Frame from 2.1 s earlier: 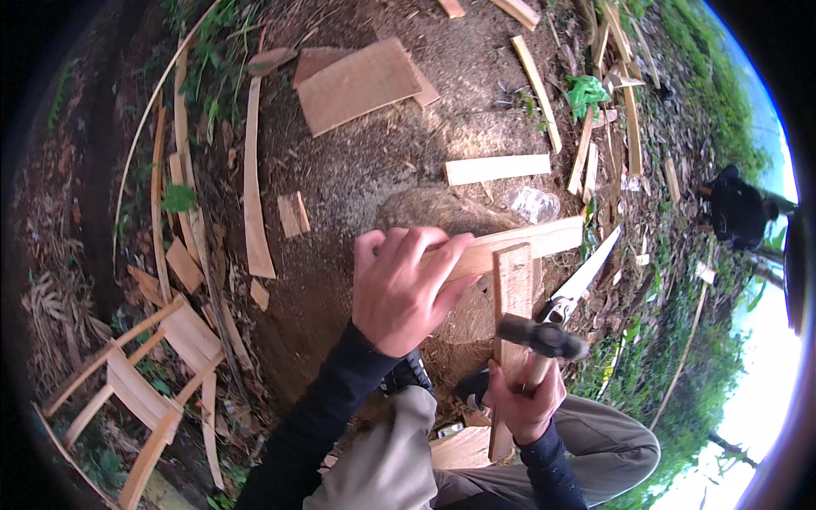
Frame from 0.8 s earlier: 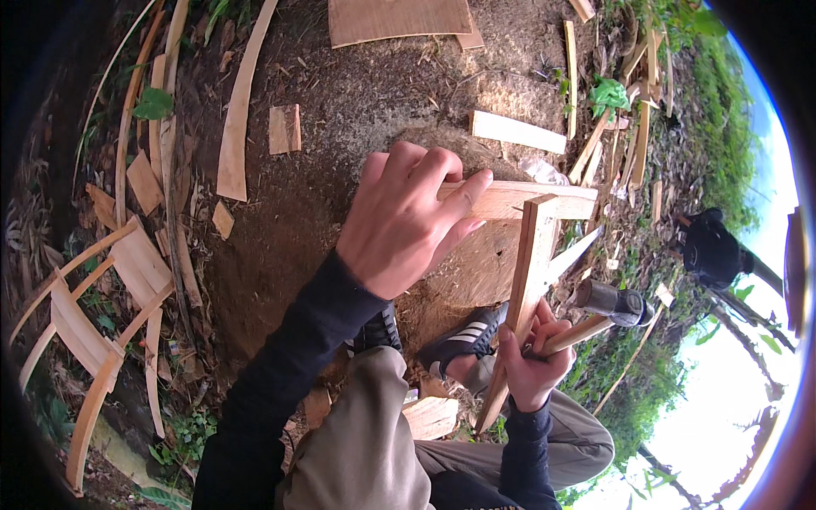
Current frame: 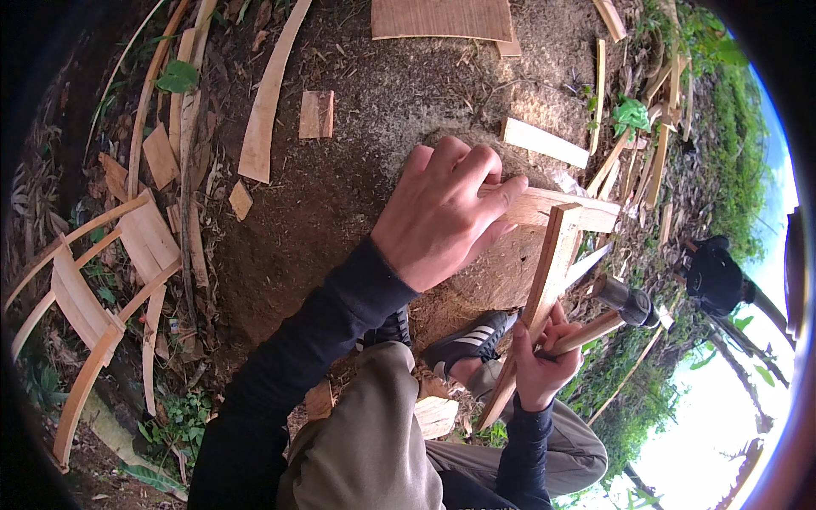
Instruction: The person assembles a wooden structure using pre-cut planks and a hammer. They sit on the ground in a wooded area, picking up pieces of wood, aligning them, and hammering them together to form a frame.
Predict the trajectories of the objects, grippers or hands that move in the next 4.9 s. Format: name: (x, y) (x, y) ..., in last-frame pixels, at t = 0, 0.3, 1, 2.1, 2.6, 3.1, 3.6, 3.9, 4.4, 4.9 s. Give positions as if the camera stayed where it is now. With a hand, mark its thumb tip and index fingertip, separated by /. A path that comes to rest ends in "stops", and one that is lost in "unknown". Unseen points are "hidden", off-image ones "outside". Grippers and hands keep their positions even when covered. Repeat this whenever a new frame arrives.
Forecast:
hammer with wooden handle: (594, 329) (596, 329) (594, 327) (592, 328) (583, 329) (522, 327) (503, 327) (567, 310) (592, 240) (581, 225)
long wooden plank with nail at one end: (537, 312) (539, 313) (538, 312) (537, 312) (532, 313) (517, 313) (508, 295) (512, 313) (515, 322) (520, 318)
shorter light wooden plank: (532, 207) (533, 208) (532, 206) (532, 206) (536, 206) (516, 211) (511, 208) (512, 211) (515, 215) (519, 214)
left hand: (498, 226)/(521, 183) (498, 227)/(522, 183) (497, 226)/(522, 182) (502, 225)/(523, 182) (499, 227)/(519, 186) (517, 283)/(509, 263) (505, 277)/(497, 270) (514, 282)/(496, 276) (521, 281)/(507, 275) (530, 281)/(514, 278)
right hand: (516, 327)/(547, 338) (517, 328)/(548, 340) (516, 326)/(549, 338) (516, 325)/(547, 336) (511, 326)/(540, 331) (493, 334)/(524, 327) (487, 335)/(523, 326) (545, 327)/(559, 327) (615, 265)/(625, 268) (607, 249)/(623, 248)

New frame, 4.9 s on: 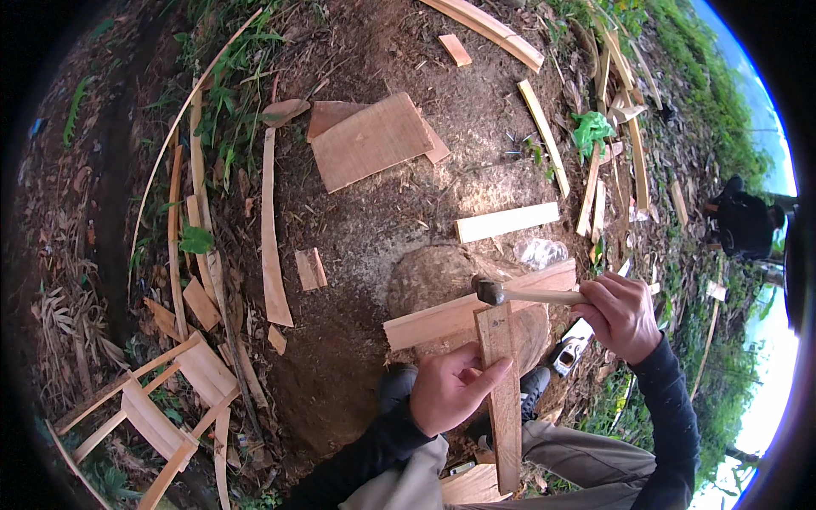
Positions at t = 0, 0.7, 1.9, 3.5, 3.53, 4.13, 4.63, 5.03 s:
hammer with wooden handle: (541, 296) (539, 288) (582, 228) (592, 234) (593, 237) (594, 227) (569, 205) (570, 204)
shorter light wooden plank: (482, 309) (480, 311) (487, 305) (485, 322) (486, 322) (479, 285) stops
left hand: (503, 364)/(495, 362) (506, 364)/(491, 366) (506, 366)/(496, 359) (509, 375)/(496, 372) (508, 375)/(495, 372) (512, 375)/(500, 364) (513, 350)/(498, 343) (516, 346)/(502, 341)
right hand: (572, 307)/(589, 298) (578, 295)/(592, 285) (542, 281)/(561, 253) (597, 275)/(607, 289) (598, 278)/(609, 291) (531, 283)/(564, 290) (530, 274)/(550, 252) (539, 271)/(550, 246)

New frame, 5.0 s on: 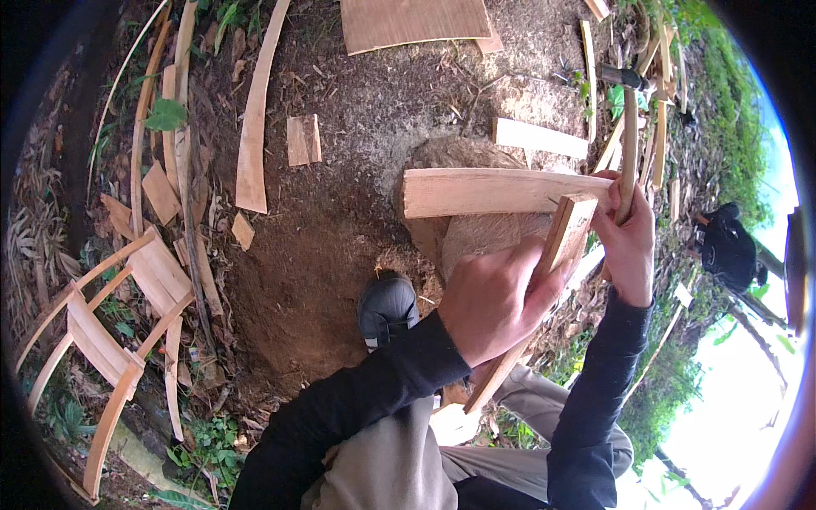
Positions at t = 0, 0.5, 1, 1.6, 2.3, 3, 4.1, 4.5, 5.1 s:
hammer with wooden handle: (631, 143) (630, 147) (629, 145) (631, 150) (620, 235) (614, 226) (588, 298) (609, 299) (619, 305)
long wooden plank with nail at one end: (535, 312) (529, 312) (529, 310) (535, 312) (512, 318) (517, 322) (522, 317) (530, 325) (532, 325)
left hand: (560, 271)/(541, 262) (554, 272)/(534, 268) (554, 271)/(537, 263) (550, 271)/(534, 261) (522, 262)/(509, 257) (523, 263)/(509, 260) (527, 271)/(508, 279) (546, 263)/(526, 270) (550, 261)/(531, 265)
right hand: (584, 198)/(597, 177) (585, 203)/(599, 182) (585, 201)/(600, 181) (585, 206)/(603, 186) (580, 261)/(584, 274) (583, 252)/(599, 264) (591, 335)/(601, 330) (604, 331)/(609, 331) (609, 329)/(607, 331)

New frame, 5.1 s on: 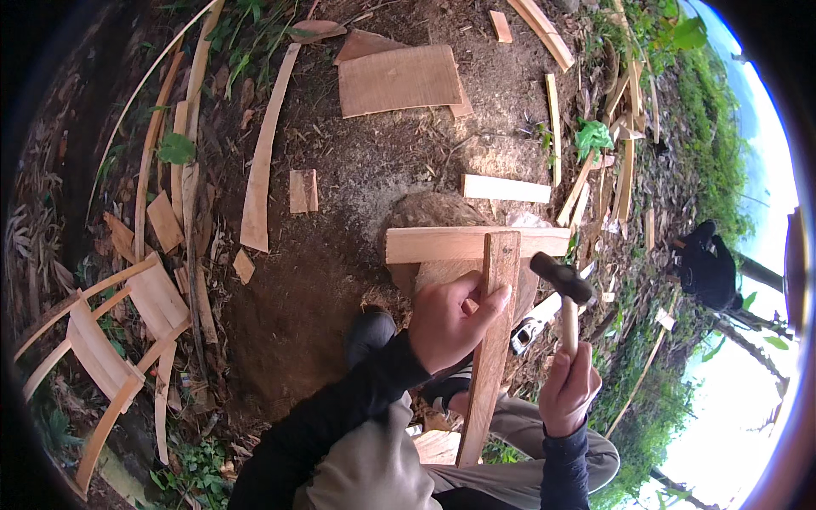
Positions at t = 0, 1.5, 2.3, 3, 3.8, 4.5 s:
hammer with wooden handle: (570, 326) (626, 336) (582, 296) (575, 298) (623, 352) (566, 313)
right hand: (561, 347)/(561, 349) (583, 342)/(576, 347) (563, 327)/(560, 330) (562, 327)/(554, 335) (576, 350)/(575, 354) (565, 347)/(564, 345)

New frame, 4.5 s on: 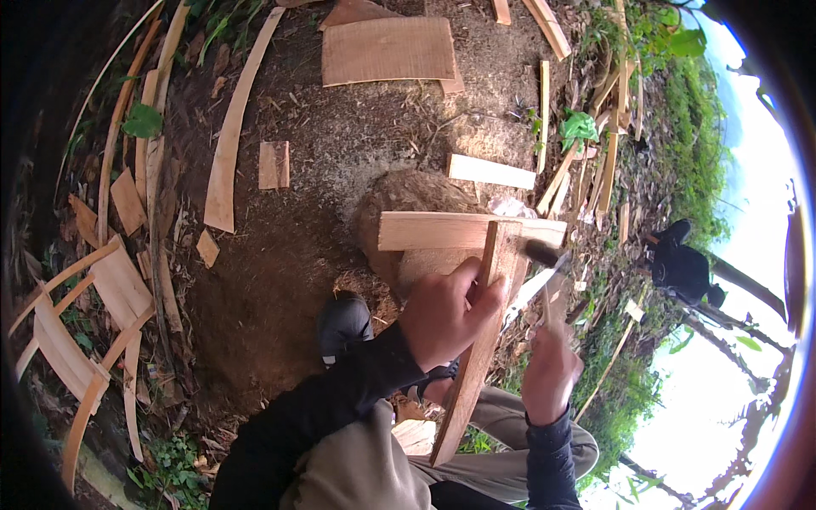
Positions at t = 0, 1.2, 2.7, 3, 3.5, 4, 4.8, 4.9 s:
hammer with wooden handle: (555, 303) (563, 307) (580, 316) (581, 308) (541, 298) (521, 301) (510, 307) (511, 306)
long wooden plank with nail at one end: (482, 344) (497, 324) (488, 348) (487, 347) (485, 348) (487, 339) (479, 336) (479, 340)
shorter light wooden plank: (477, 232) (502, 248) (481, 242) (480, 240) (479, 240) (479, 242) (492, 245) (496, 249)
left hand: (500, 284)/(484, 284) (523, 309)/(506, 298) (503, 291)/(490, 284) (503, 292)/(491, 285) (503, 289)/(488, 285) (489, 298)/(474, 284) (428, 244)/(391, 256) (429, 235)/(391, 247)
right hand: (554, 339)/(552, 336) (530, 337)/(528, 322) (564, 343)/(555, 346) (559, 340)/(558, 338) (540, 333)/(542, 335) (467, 350)/(494, 337) (466, 343)/(492, 336) (464, 338)/(491, 329)

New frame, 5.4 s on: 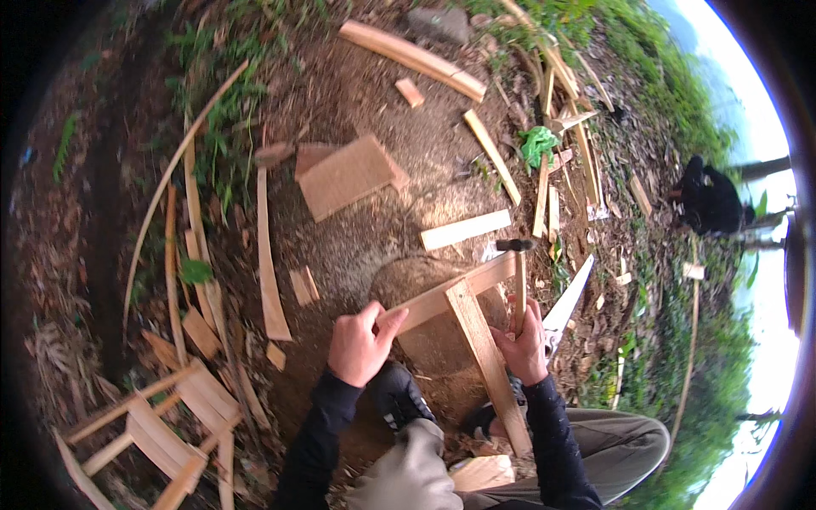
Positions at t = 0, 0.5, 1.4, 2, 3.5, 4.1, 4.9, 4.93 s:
hammer with wooden handle: (520, 283) (512, 283) (538, 288) (494, 291) stops
long wooden plank with nail at one end: (492, 366) (473, 377) (492, 384) (492, 384) (481, 370) (481, 371) (458, 379) (458, 381)
shorter light wooden plank: (449, 295) (459, 296) (490, 316) (490, 316) (443, 302) (448, 294) (462, 301) (463, 301)
left hand: (402, 309)/(378, 325) (391, 293)/(374, 314) (421, 321)/(418, 267) (407, 297)/(403, 269) (453, 329)/(438, 341) (456, 329)/(441, 340) (421, 340)/(420, 320) (423, 343)/(422, 321)
right hand: (490, 331)/(511, 318) (480, 330)/(505, 307) (527, 321)/(532, 328) (517, 312)/(528, 310) (480, 260)/(493, 248) (494, 320)/(501, 324) (445, 386)/(484, 345) (447, 387)/(485, 345)

